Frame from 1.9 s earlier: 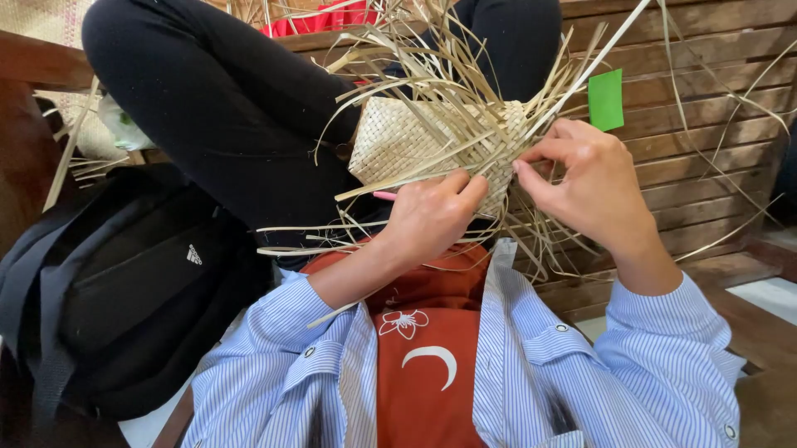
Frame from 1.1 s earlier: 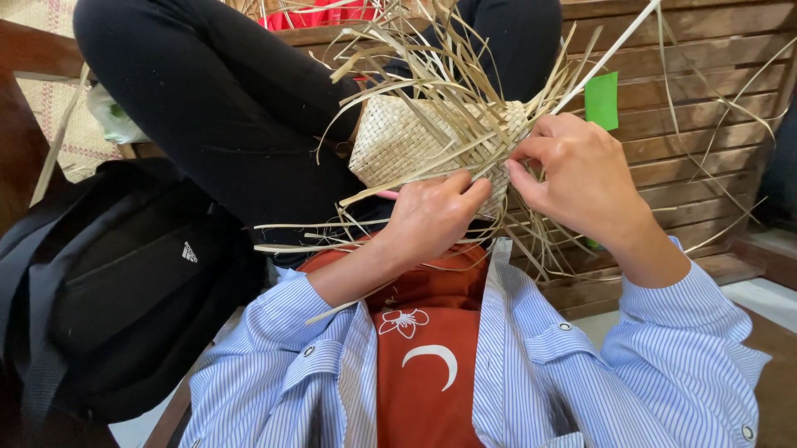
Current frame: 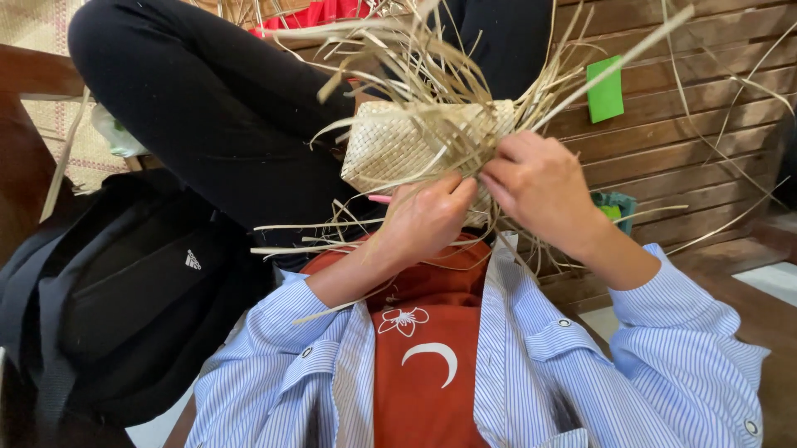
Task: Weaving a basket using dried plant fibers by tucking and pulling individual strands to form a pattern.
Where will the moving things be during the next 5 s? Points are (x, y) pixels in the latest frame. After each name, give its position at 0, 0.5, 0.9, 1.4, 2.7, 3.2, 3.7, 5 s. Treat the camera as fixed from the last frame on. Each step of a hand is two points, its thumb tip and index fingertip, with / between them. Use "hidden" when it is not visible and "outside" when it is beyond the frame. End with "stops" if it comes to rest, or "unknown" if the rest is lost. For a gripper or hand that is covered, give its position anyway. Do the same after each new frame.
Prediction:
partly woven straw basket: (426, 149) (429, 153) (435, 150) (456, 145) (443, 147) (430, 158) (420, 152) (414, 157)
thin pink stick tool: (382, 198) (379, 205) (381, 197) (396, 150) (366, 181) (347, 220) (345, 212) (359, 214)
left hand: (460, 200)/(467, 196) (455, 206)/(453, 210) (457, 190)/(470, 183) (493, 161)/(497, 163) (456, 192)/(459, 195) (450, 232)/(433, 231) (445, 207)/(448, 192) (446, 213)/(432, 212)
right hand: (482, 176)/(492, 175) (482, 183)/(493, 179) (487, 173)/(497, 168) (507, 159)/(541, 125) (494, 164)/(530, 131) (478, 176)/(502, 149) (461, 153)/(473, 146) (463, 152)/(486, 135)

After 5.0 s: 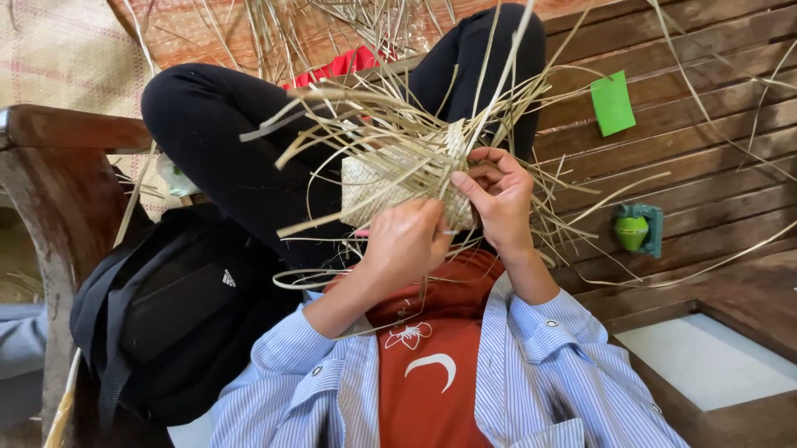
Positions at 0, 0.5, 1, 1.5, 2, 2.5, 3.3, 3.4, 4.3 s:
partly woven straw basket: (410, 179) (409, 184) (412, 179) (410, 180) (410, 179) (413, 185) (394, 177) (381, 179) (353, 187)
thin pink stick tool: (365, 233) (357, 251) (360, 251) (358, 251) (361, 252) (369, 249) hidden hidden (220, 138)
left hand: (444, 228)/(432, 228) (429, 247)/(417, 249) (434, 245)/(421, 251) (432, 254)/(418, 256) (432, 254)/(421, 253) (439, 258)/(429, 256) (408, 228)/(440, 222) (364, 349)/(472, 331) (352, 144)/(342, 141)
right hand: (452, 171)/(473, 155) (458, 165)/(471, 151) (451, 194)/(482, 135) (458, 179)/(476, 149) (443, 192)/(462, 194) (451, 164)/(459, 167) (442, 176)/(436, 167) (433, 174)/(422, 159) (395, 161)/(354, 158)

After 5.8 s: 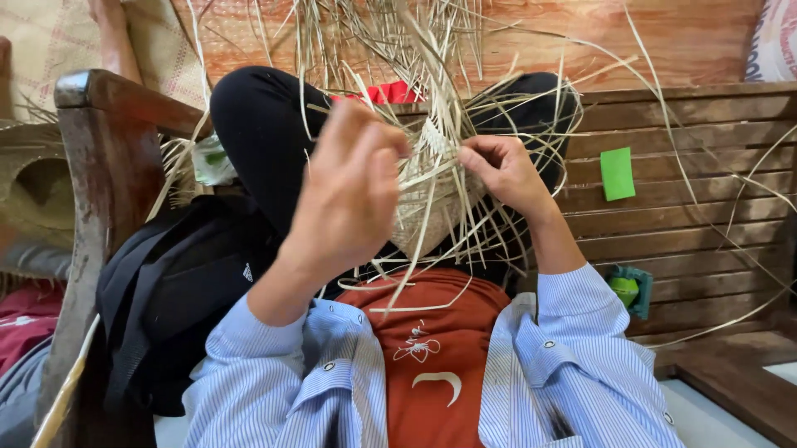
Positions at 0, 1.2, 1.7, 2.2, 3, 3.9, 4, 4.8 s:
partly woven straw basket: (430, 193) (444, 196) (446, 198) (450, 198) (461, 197) (453, 195) stops
thin pink stick tool: hidden (372, 182) (376, 173) (386, 165) (392, 168) (386, 172) (385, 172) (380, 177)
left hand: (385, 146)/(400, 150) (450, 169)/(457, 167) (453, 168)/(455, 165) (461, 169)/(463, 171) (467, 174)/(472, 174) (460, 169)/(471, 169) (459, 168)/(471, 168) (445, 173)/(470, 172)
right hand: (456, 154)/(453, 164) (478, 165)/(471, 165) (474, 171)/(472, 169) (474, 174)/(477, 164) (545, 45)/(552, 44) (503, 172)/(497, 175) (495, 176)/(491, 178) (492, 172)/(488, 172)

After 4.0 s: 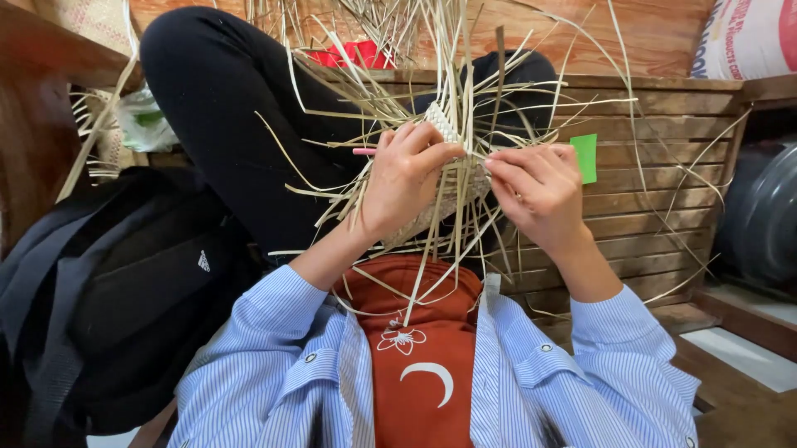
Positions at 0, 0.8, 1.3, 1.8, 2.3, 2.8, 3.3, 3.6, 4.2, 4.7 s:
partly woven straw basket: (442, 182) (439, 179) (438, 177) (437, 176) (434, 177) (429, 179) (435, 185) (553, 181) (444, 183) (450, 189)
thin pink stick tool: (367, 152) (361, 157) (355, 168) (355, 172) (369, 177) (327, 201) (328, 178) (329, 167) hidden hidden
left hand: (449, 152)/(463, 154) (434, 157)/(463, 158) (429, 162)/(451, 158) (427, 162)/(440, 161) (450, 159)/(446, 154) (414, 183)/(405, 182) (385, 197)/(379, 186) (392, 143)/(384, 133) (291, 103)/(301, 99) (467, 171)/(457, 144)
right hand: (489, 164)/(486, 166) (485, 160)/(482, 159) (481, 159)/(480, 157) (477, 159)/(476, 157) (457, 153)/(456, 121) (447, 175)/(450, 129) (458, 182)/(459, 158) (655, 222)/(729, 190) (479, 178)/(479, 139) (464, 160)/(464, 158)

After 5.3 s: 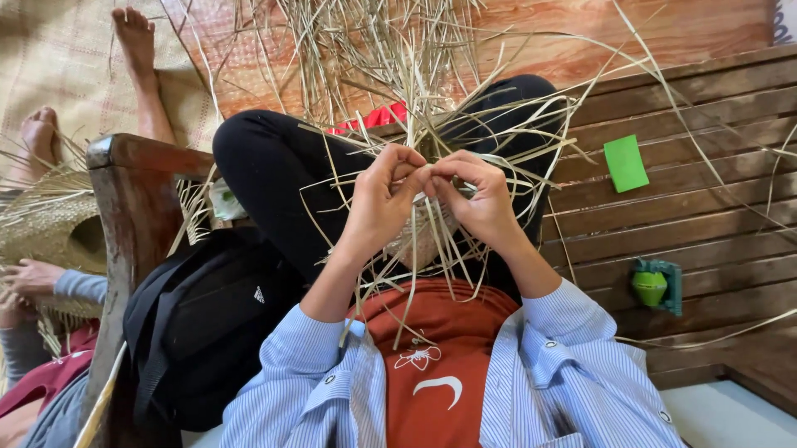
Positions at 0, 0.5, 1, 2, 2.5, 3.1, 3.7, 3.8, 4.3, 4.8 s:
left hand: (430, 169)/(426, 163) (424, 181)/(421, 168) (413, 201)/(404, 200) (430, 187)/(449, 180) (451, 180)/(447, 172) (428, 167)/(418, 159) (435, 182)/(426, 181) (433, 175)/(423, 181) (434, 186)/(425, 192) (405, 196)/(396, 205)
right hand: (427, 178)/(423, 174) (443, 186)/(450, 190) (435, 190)/(442, 177) (459, 185)/(461, 184) (452, 180)/(460, 177) (453, 138)/(458, 145) (444, 159)/(448, 155) (451, 156)/(453, 156) (437, 183)/(445, 171) (441, 183)/(451, 172)

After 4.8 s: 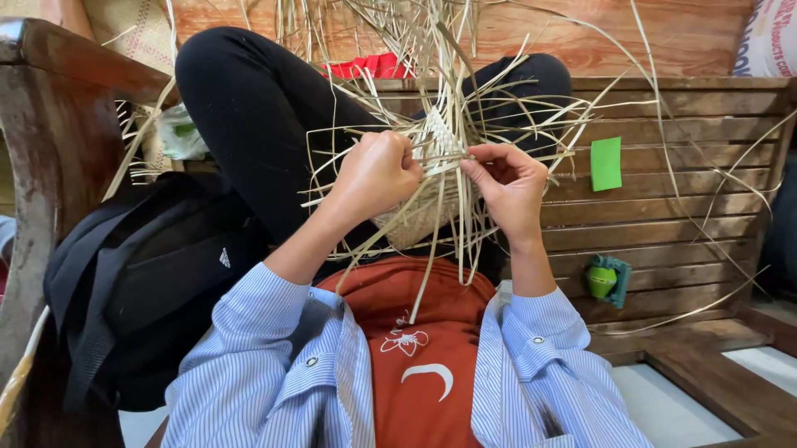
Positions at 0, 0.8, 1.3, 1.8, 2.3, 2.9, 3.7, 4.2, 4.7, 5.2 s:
partly woven straw basket: (426, 187) (424, 186) (424, 185) (437, 187) (429, 186) (431, 182) (443, 181) (424, 179) stops
left hand: (415, 168)/(403, 176) (395, 167)/(394, 163) (387, 199)/(388, 201) (443, 142)/(452, 127) (473, 151)/(467, 150) (466, 152)/(498, 134) (478, 106)/(452, 68) (377, 135)/(404, 123) (442, 168)/(428, 175) (418, 157)/(428, 149)
right hand: (460, 160)/(473, 150) (458, 147)/(456, 151) (473, 158)/(468, 152) (483, 176)/(499, 177) (459, 178)/(473, 180) (485, 175)/(484, 181) (521, 145)/(518, 137) (455, 165)/(452, 148) (444, 171)/(447, 142) (457, 152)/(454, 147)

